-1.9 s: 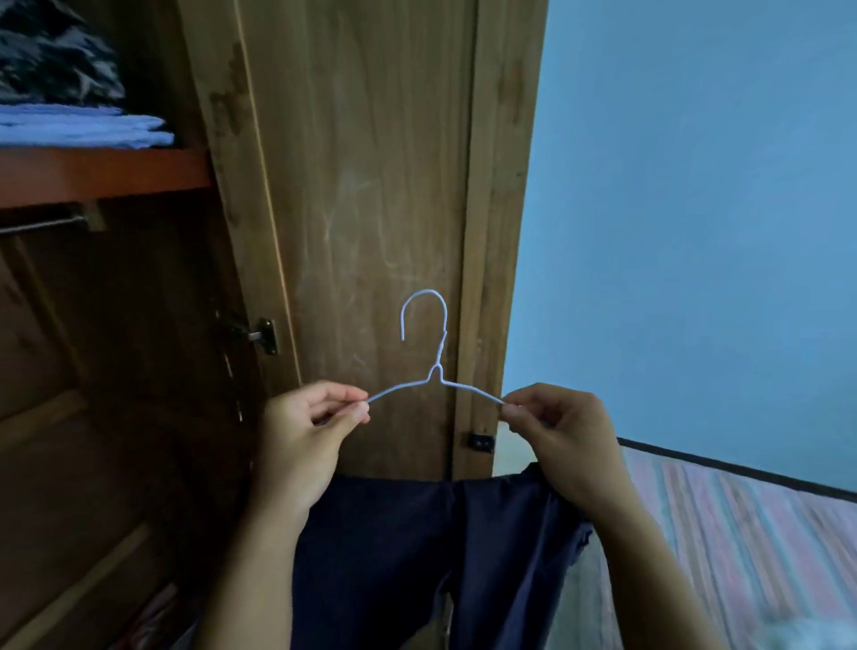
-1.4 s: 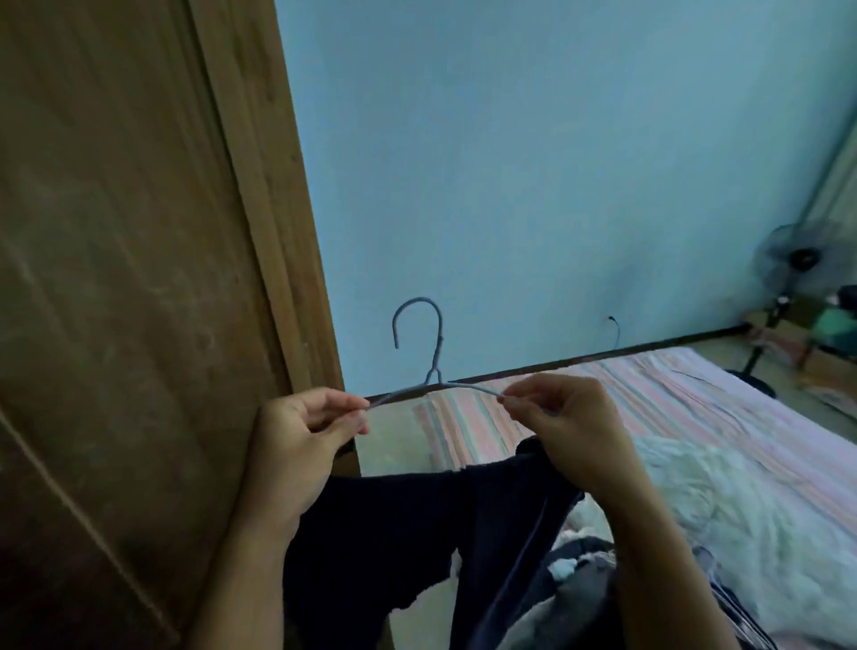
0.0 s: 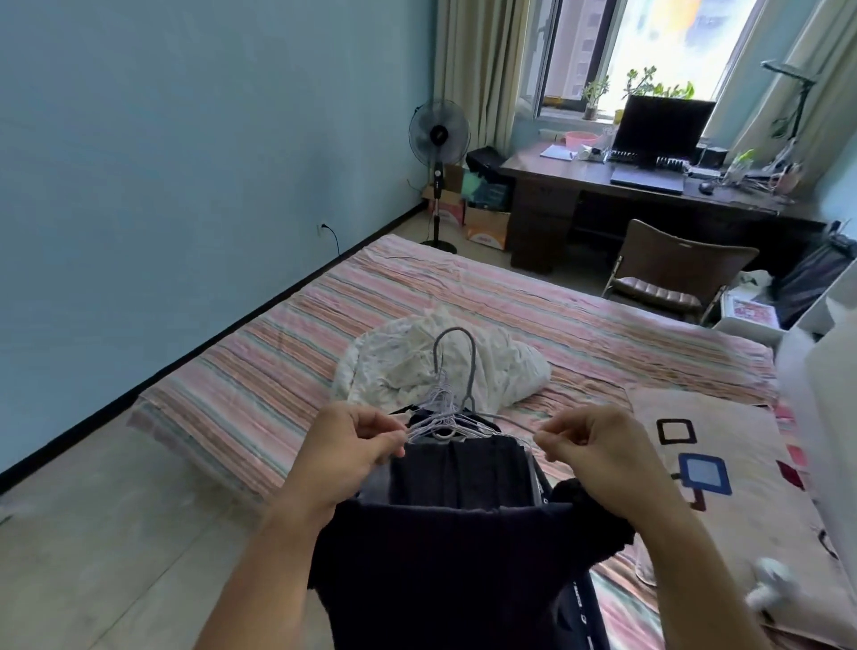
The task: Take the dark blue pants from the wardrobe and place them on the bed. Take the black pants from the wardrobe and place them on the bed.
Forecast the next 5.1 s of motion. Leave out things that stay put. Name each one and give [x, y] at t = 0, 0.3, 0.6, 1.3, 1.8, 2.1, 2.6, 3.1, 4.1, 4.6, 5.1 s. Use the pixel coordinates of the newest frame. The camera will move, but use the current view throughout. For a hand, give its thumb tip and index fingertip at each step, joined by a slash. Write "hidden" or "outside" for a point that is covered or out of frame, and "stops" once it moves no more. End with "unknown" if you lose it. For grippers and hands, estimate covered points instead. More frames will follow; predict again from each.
dark blue pants on wire hanger: [455, 570] [453, 517] [453, 494] [450, 486] [452, 489] [450, 477] [408, 472] stops
left hand: [404, 439]/[405, 440] [421, 418]/[422, 421] [426, 411]/[427, 412] [409, 419]/[416, 418] [412, 424]/[416, 421] [419, 410]/[417, 403] [394, 388]/[392, 376] [294, 426]/[276, 386] unknown
right hand: [532, 436]/[535, 447] [514, 415]/[516, 422] [494, 411]/[497, 413] [480, 413]/[473, 413] [479, 416]/[474, 417] [471, 405]/[469, 408] [429, 377]/[431, 378] [330, 410]/[327, 385] unknown

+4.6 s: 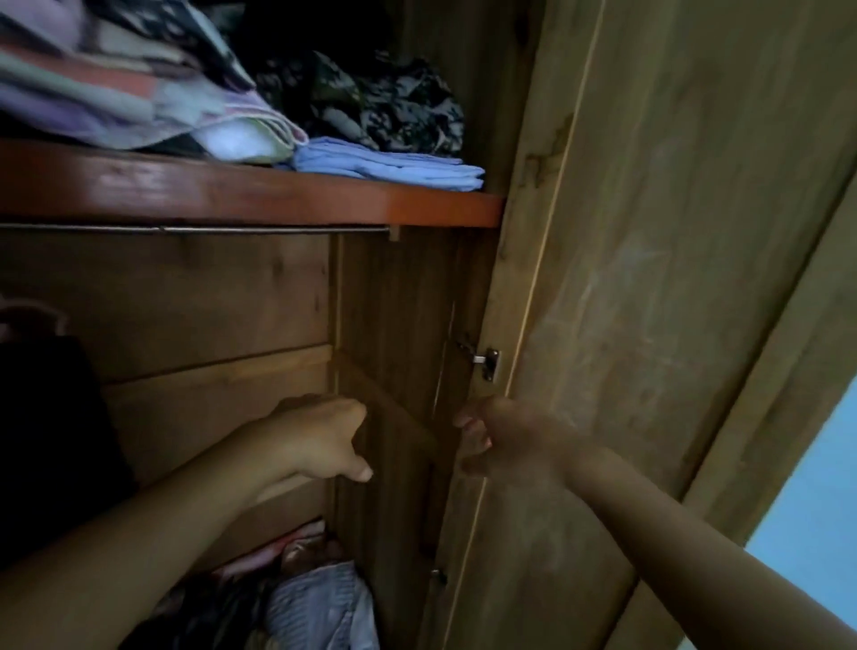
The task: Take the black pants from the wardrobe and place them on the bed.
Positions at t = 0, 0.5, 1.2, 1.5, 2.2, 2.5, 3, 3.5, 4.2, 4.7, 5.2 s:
black pants on pink hanger: [54, 429] [54, 429] [54, 429] outside [14, 512] [135, 485] [348, 516] [562, 597] outside outside outside
left hand: [375, 473]/[364, 428] [138, 427]/[130, 390] outside outside outside [101, 355]/[91, 338] [277, 360]/[290, 350] [494, 393]/[507, 386] [821, 514]/[828, 505] outside outside
right hand: [453, 464]/[445, 420] [256, 397]/[259, 359] outside outside [86, 306]/[119, 324] [219, 340]/[221, 347] [385, 356]/[385, 368] [625, 409]/[641, 428] outside unknown

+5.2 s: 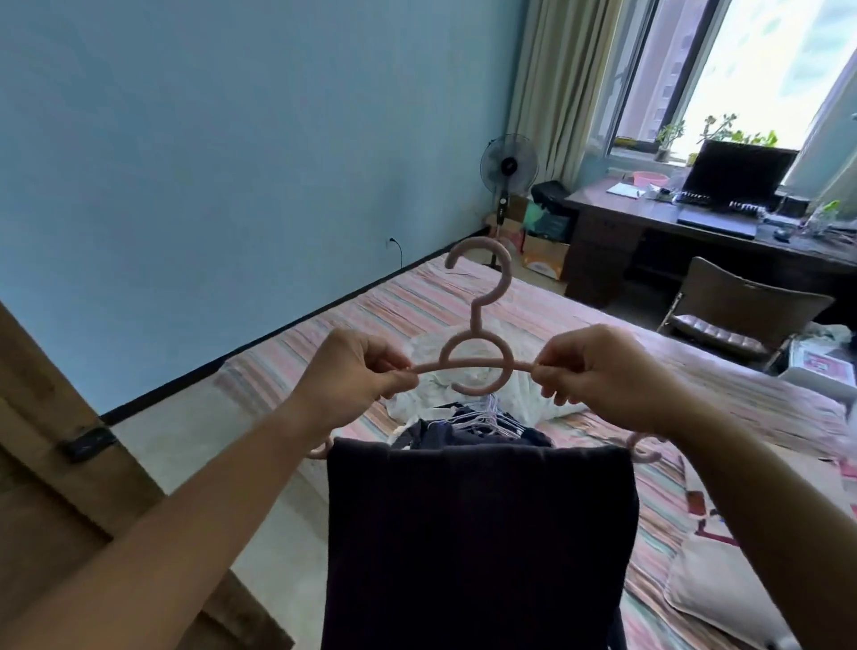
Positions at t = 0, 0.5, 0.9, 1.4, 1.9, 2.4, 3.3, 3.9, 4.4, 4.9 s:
black pants on pink hanger: [478, 543] [499, 495] [498, 450] [493, 450] [491, 455] [485, 459] [424, 422] [424, 422] hidden hidden
left hand: [418, 383]/[414, 374] [470, 402]/[470, 398] [469, 388]/[474, 387] [480, 428]/[465, 395] [475, 440]/[460, 404] [475, 440]/[463, 407] [378, 384]/[363, 357] [191, 399]/[169, 348] outside unknown
right hand: [532, 375]/[533, 383] [539, 403]/[546, 411] [541, 396]/[534, 394] [525, 412]/[519, 408] [497, 423]/[510, 407] [496, 429]/[509, 410] [420, 370]/[416, 354] [233, 374]/[208, 326] outside unknown

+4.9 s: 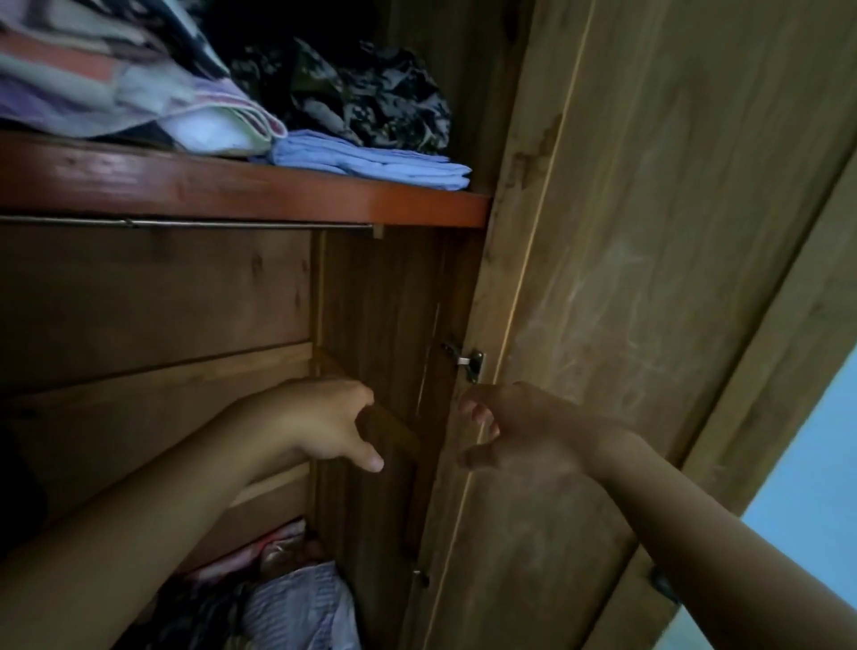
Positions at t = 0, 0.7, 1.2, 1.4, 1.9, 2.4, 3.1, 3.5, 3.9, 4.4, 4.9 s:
black pants on clear hanger: [16, 489] [16, 489] [16, 489] [16, 489] outside outside outside [137, 524] [239, 527] [391, 530] [572, 611]
left hand: [384, 460]/[377, 394] [165, 428]/[148, 390] outside outside outside outside outside [64, 395]/[64, 373] [213, 397]/[207, 395] [384, 407]/[384, 391] [584, 467]/[585, 447]
right hand: [454, 456]/[450, 405] [226, 398]/[227, 357] outside outside outside outside [13, 364]/outside [143, 389]/[148, 399] [280, 388]/[293, 405] [461, 408]/[466, 420] [697, 506]/[720, 528]

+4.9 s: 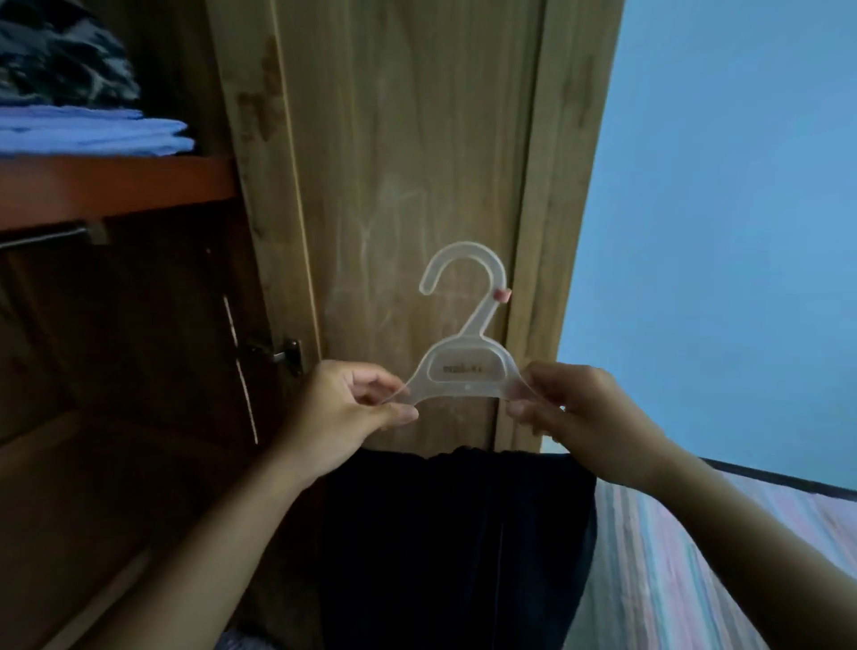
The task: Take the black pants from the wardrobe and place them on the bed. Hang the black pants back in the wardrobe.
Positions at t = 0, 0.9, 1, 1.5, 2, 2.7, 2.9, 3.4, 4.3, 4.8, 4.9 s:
black pants on clear hanger: [455, 543] outside outside outside outside outside outside outside outside stops
left hand: [418, 416]/[412, 397] outside outside outside outside outside outside outside outside [691, 559]/[689, 504] [641, 543]/[638, 479]
right hand: [513, 403]/[531, 413] outside outside outside outside outside outside outside outside [735, 554]/[741, 496] [686, 533]/[690, 473]

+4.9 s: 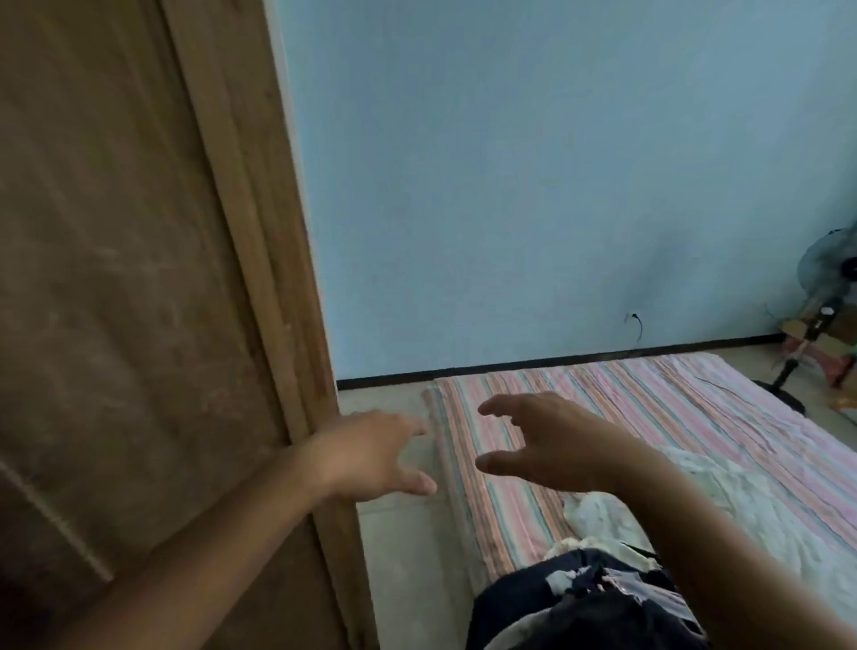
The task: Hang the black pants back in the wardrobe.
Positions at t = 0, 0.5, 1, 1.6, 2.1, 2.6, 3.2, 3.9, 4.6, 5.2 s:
black pants on clear hanger: [603, 627] [603, 627] [603, 627] [603, 627] [603, 627] [603, 627] [603, 627] [603, 627] [603, 627] outside
left hand: [441, 482]/[436, 418] [154, 521]/[122, 425] outside unknown
right hand: [471, 458]/[473, 399] [221, 473]/[194, 394] outside unknown

